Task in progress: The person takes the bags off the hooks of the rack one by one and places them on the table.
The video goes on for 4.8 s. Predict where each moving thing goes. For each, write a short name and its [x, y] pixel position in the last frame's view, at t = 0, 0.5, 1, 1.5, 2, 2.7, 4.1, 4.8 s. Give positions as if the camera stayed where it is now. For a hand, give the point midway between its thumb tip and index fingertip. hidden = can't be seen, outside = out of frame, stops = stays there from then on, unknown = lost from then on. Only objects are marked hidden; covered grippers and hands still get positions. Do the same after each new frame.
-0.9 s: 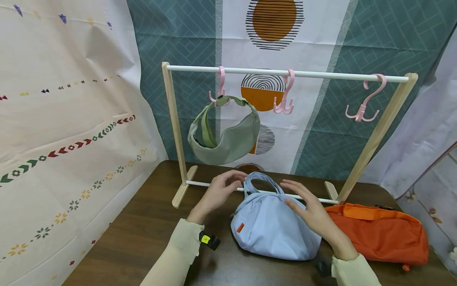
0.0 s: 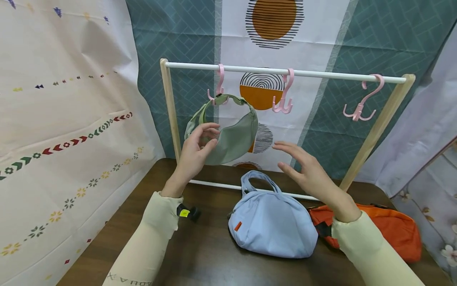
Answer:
left hand: [215, 133] [208, 112] [205, 102] [205, 103] [204, 103] [207, 105] [207, 89] [202, 97]
right hand: [273, 156] [266, 120] [252, 98] [238, 82] [225, 69] [215, 69] [215, 68] [234, 76]

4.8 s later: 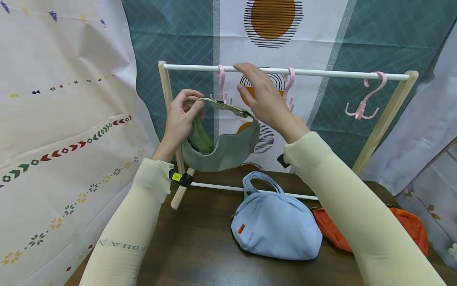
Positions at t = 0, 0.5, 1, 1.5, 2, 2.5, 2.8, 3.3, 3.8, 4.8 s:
sage green shoulder bag: [223, 150] [223, 157] [223, 167] [241, 167] [235, 168] [217, 193] [210, 200] [207, 202] [203, 204] [198, 211]
left hand: [201, 98] [201, 104] [198, 118] [205, 152] [192, 149] [181, 146] [178, 152] [175, 155] [173, 161] [172, 172]
right hand: [233, 76] [248, 122] [247, 125] [242, 112] [253, 122] [250, 156] [246, 171] [240, 175] [235, 179] [230, 189]

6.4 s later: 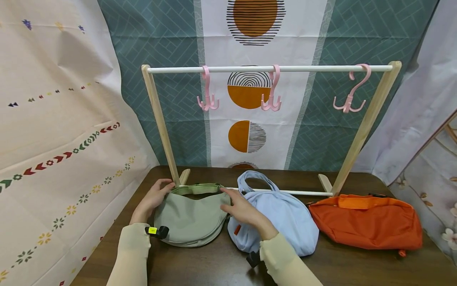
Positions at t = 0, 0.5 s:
left hand: [169, 182] [168, 172]
right hand: [218, 198] [228, 192]

